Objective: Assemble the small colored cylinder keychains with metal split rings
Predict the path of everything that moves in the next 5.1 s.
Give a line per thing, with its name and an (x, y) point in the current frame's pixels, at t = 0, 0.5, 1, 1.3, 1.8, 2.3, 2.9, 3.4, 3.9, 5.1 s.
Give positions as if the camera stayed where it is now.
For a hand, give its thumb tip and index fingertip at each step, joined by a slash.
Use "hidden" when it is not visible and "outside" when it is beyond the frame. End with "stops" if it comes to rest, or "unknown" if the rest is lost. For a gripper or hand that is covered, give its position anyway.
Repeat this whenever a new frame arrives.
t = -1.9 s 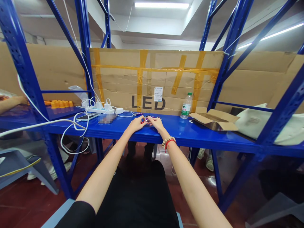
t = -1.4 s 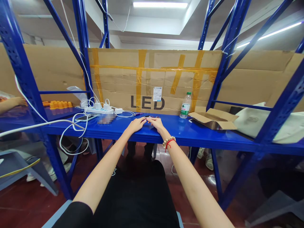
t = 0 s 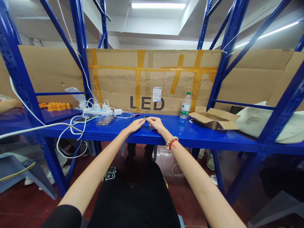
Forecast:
left hand: (145, 121)/(145, 123) (146, 120)/(146, 121) (145, 118)/(147, 118) (145, 119)/(144, 115) (140, 124)/(141, 122) (143, 118)/(143, 119) (139, 111)/(139, 112) (143, 113)/(141, 112) (142, 112)/(141, 113) (147, 113)/(146, 114)
right hand: (145, 118)/(146, 121) (152, 122)/(152, 123) (141, 124)/(141, 121) (146, 120)/(145, 121) (157, 117)/(156, 117) (156, 117)/(156, 116) (151, 112)/(150, 116) (150, 117)/(150, 117) (150, 118)/(150, 120) (150, 112)/(150, 110)

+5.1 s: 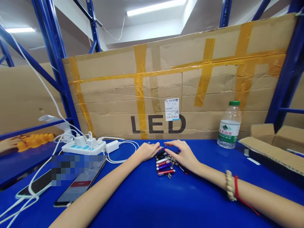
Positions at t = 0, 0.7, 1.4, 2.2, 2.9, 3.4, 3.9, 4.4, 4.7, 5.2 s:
blue cylinder keychain: hidden hidden (158, 150) (160, 148) (163, 151) (166, 152) (167, 147) stops
left hand: (161, 149)/(157, 148) (160, 152)/(159, 149) (156, 147)/(152, 151) (159, 148)/(156, 149) (161, 148)/(158, 150) (163, 150)/(160, 151) (164, 149)/(163, 146) stops
right hand: (166, 150)/(164, 144) (162, 153)/(160, 152) (161, 154)/(158, 154) (163, 154)/(160, 148) (164, 156)/(164, 156) (166, 156)/(167, 158) (168, 149)/(166, 147) (170, 147)/(166, 143) stops

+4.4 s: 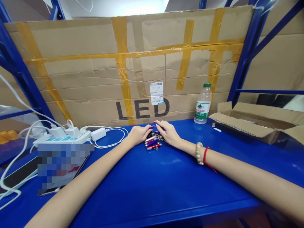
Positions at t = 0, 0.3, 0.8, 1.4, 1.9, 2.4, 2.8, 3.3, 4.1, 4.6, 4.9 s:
blue cylinder keychain: (154, 127) (154, 127) (153, 126) (154, 126) (147, 129) (146, 128) (151, 129) (152, 130) (152, 130) (151, 129) (152, 127)
right hand: (157, 126)/(153, 123) (157, 126)/(153, 123) (156, 126)/(151, 122) (157, 125)/(152, 122) (160, 123)/(155, 121) (162, 128)/(157, 128) (154, 126)/(153, 128) stops

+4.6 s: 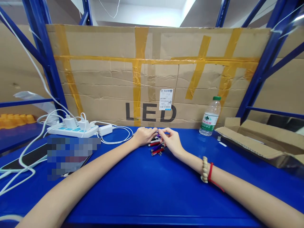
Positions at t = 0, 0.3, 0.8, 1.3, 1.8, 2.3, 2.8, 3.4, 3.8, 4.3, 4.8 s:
blue cylinder keychain: (157, 132) (158, 131) (153, 131) (149, 132) (154, 131) (158, 131) (162, 131) (164, 132) (165, 133) (168, 134) (173, 128)
left hand: (157, 133)/(155, 132) (158, 134)/(155, 132) (153, 128)/(151, 129) (154, 130)/(152, 132) (158, 139)/(155, 138) (157, 135)/(156, 134) (150, 125)/(151, 123) (146, 125)/(146, 125) stops
right hand: (159, 130)/(158, 133) (160, 129)/(158, 131) (163, 144)/(165, 146) (159, 142)/(161, 147) (154, 144)/(156, 144) (155, 140)/(154, 137) (163, 134)/(161, 130) (170, 134)/(168, 133) (170, 131)/(166, 130) (165, 138)/(165, 136) (169, 127)/(168, 135)

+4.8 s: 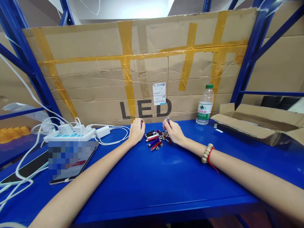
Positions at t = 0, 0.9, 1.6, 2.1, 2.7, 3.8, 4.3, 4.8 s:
left hand: (143, 122)/(144, 124) (144, 123)/(144, 124) (140, 122)/(142, 124) (138, 129)/(140, 129) (139, 128)/(140, 129) (153, 130)/(156, 128) (153, 128)/(152, 128) (153, 128)/(153, 128)
right hand: (164, 120)/(164, 129) (151, 136)/(145, 129) (150, 138)/(145, 130) (149, 142)/(146, 138) (153, 132)/(152, 138) (155, 131)/(154, 128) (156, 129)/(153, 128) (158, 126)/(154, 124)

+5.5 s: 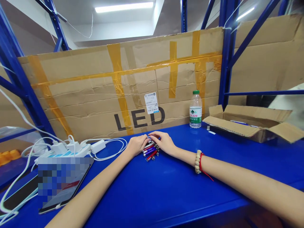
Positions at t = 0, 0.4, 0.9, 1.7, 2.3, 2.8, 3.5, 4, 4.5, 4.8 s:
left hand: (149, 139)/(146, 142) (147, 138)/(144, 144) (147, 139)/(146, 144) (147, 139)/(145, 145) (148, 139)/(148, 138) (145, 135)/(144, 135) (149, 138)/(149, 137) (151, 141)/(148, 141) stops
right hand: (151, 136)/(148, 136) (150, 142)/(147, 141) (149, 145)/(147, 140) (149, 143)/(149, 145) (152, 136)/(152, 139) (155, 132)/(152, 134) (156, 132)/(154, 136) (156, 132)/(154, 135) (152, 137)/(148, 133) (152, 138)/(147, 131)

